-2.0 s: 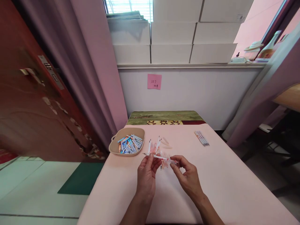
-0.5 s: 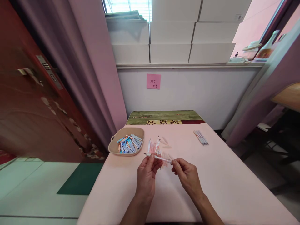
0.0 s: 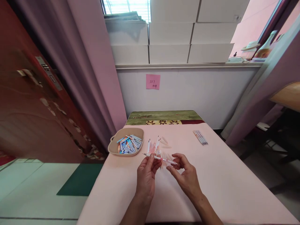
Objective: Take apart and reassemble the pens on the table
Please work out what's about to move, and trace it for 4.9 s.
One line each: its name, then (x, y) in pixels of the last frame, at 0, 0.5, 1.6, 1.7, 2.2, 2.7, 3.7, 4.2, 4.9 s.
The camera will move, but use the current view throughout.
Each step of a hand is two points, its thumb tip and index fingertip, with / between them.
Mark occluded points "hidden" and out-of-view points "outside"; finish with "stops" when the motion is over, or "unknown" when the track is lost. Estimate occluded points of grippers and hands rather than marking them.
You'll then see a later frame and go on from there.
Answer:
white and pink pen: (161, 159) (161, 159) (161, 162) (162, 162) (166, 161) (180, 158) (194, 133) (195, 134) (198, 135)
left hand: (155, 155)/(155, 156) (155, 155)/(156, 157) (155, 156)/(157, 157) (155, 156)/(156, 156) (159, 155)/(161, 156) (176, 163)/(179, 155) (171, 172)/(176, 166) (171, 172)/(176, 169) (153, 160)/(153, 162)
right hand: (170, 165)/(172, 161) (170, 165)/(171, 166) (169, 167)/(169, 172) (166, 169)/(169, 167) (172, 162)/(171, 176) (175, 163)/(172, 157) (196, 136)/(197, 138) (190, 134)/(191, 136) (174, 140)/(174, 142)

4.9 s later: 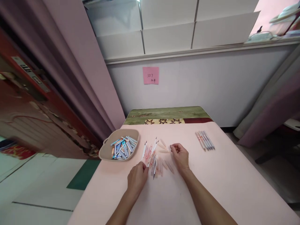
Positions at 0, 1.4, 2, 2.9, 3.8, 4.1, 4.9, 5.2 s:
white pen refill: (149, 162) (185, 141) (172, 144) (170, 147) (173, 150) (173, 145) (170, 147) (164, 151)
white pen barrel: hidden hidden (153, 170) (153, 170) (160, 162) (162, 159) stops
left hand: (147, 168)/(146, 171) (152, 158)/(151, 160) (151, 147)/(152, 150) (149, 158)/(148, 155) (162, 168)/(162, 170) (162, 165)/(162, 166) (163, 164)/(163, 165) (164, 163)/(161, 162)
right hand: (172, 146)/(172, 148) (184, 140)/(182, 142) (172, 145)/(172, 143) (170, 147)/(170, 148) (173, 145)/(173, 146) (173, 144)/(172, 147) (170, 147)/(171, 149) (168, 151)/(165, 150)

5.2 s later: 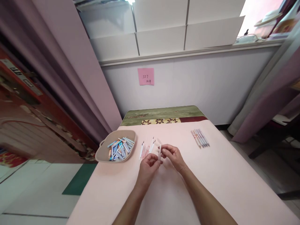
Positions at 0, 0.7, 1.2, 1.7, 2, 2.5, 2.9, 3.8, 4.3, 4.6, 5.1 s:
white pen barrel: (159, 157) (143, 167) (138, 165) (138, 165) (139, 163) (138, 163) (138, 164) (140, 162) stops
translucent peach pen grip: hidden hidden hidden hidden hidden hidden hidden (159, 160) (160, 162) (159, 166) (163, 171)
white pen refill: (152, 168) (152, 168) (152, 168) (152, 168) (152, 168) (156, 167) (158, 164) stops
left hand: (160, 161)/(157, 161) (138, 163)/(140, 161) (137, 165)/(138, 161) (136, 164)/(138, 160) (137, 164)/(137, 160) (137, 164)/(137, 161) (136, 165)/(136, 161) (139, 166)/(138, 160) (139, 166)/(139, 161) stops
right hand: (164, 149)/(161, 149) (168, 145)/(167, 148) (155, 165)/(155, 163) (166, 163)/(165, 161) (169, 166)/(168, 168) (163, 172)/(162, 171) (163, 169)/(164, 169) (169, 166)/(168, 167) (164, 166)/(165, 164) (165, 165)/(165, 167) (165, 162)/(167, 161)

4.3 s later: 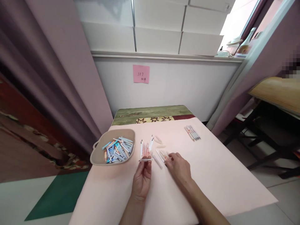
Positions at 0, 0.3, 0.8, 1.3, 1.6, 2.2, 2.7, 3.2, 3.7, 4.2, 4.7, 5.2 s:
white pen barrel: (145, 160) (146, 160) (147, 160) (148, 160) (150, 161) (153, 162) (153, 163) (154, 160) (156, 148) (163, 145) stops
translucent peach pen grip: (164, 157) (164, 160) (172, 162) (165, 160) (168, 166) (168, 166) (166, 166) (166, 162) (168, 151) (171, 150) (173, 150) (169, 149)
left hand: (143, 163)/(144, 158) (143, 163)/(144, 158) (144, 161)/(146, 158) (146, 161)/(147, 159) (148, 161)/(149, 159) (152, 163)/(153, 160) (152, 162)/(152, 160) (153, 158)/(153, 157) (155, 145)/(154, 147) (160, 142)/(159, 144) stops
right hand: (168, 160)/(168, 158) (170, 158)/(169, 160) (173, 154)/(173, 153) (170, 160)/(167, 161) (167, 167)/(166, 167) (164, 165)/(160, 163) (165, 167)/(166, 168) (164, 163)/(165, 163) (165, 151)/(165, 147) (170, 150)/(168, 152) (170, 150)/(170, 149) (171, 149)/(169, 154)

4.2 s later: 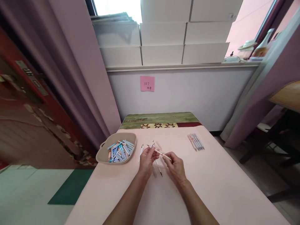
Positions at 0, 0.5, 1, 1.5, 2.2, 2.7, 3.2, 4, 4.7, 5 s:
white pen barrel: (157, 151) (160, 151) (158, 151) (157, 151) (155, 152) (169, 164) (186, 138) (189, 141) stops
left hand: (155, 148)/(155, 150) (157, 147)/(157, 149) (156, 147)/(156, 150) (155, 147)/(156, 150) (154, 148)/(155, 151) (163, 165)/(171, 163) (159, 182)/(165, 177) (147, 177)/(150, 171) (143, 169)/(145, 170) (149, 171)/(151, 172)
right hand: (165, 157)/(165, 159) (165, 157)/(167, 156) (166, 157)/(166, 161) (164, 157)/(165, 160) (163, 159)/(164, 160) (166, 155)/(163, 165) (188, 139)/(190, 142) (180, 145)/(183, 150) (162, 169)/(163, 171) (162, 169)/(163, 172)

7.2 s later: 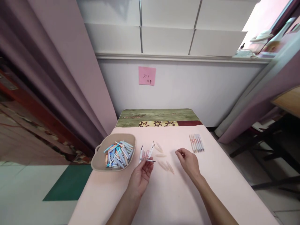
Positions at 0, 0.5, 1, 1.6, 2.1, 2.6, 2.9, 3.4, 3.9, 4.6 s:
pale lavender pen barrel: (146, 160) (145, 161) (145, 155) (148, 150) (151, 149) (153, 150) (154, 151) (155, 152) stops
translucent pale pen grip: (158, 146) (158, 146) (165, 146) (166, 157) (166, 156) (166, 157) (166, 158) (166, 159) (166, 159) (167, 162)
left hand: (147, 160)/(147, 158) (145, 162)/(146, 160) (146, 154)/(147, 153) (147, 150)/(148, 150) (155, 149)/(155, 150) (156, 149)/(155, 151) (156, 150)/(155, 151) (158, 151)/(157, 152) (159, 151)/(157, 153) (159, 152)/(159, 155)
right hand: (177, 152)/(176, 156) (164, 147)/(163, 148) (167, 150)/(166, 151) (170, 161)/(169, 160) (168, 159)/(168, 157) unknown

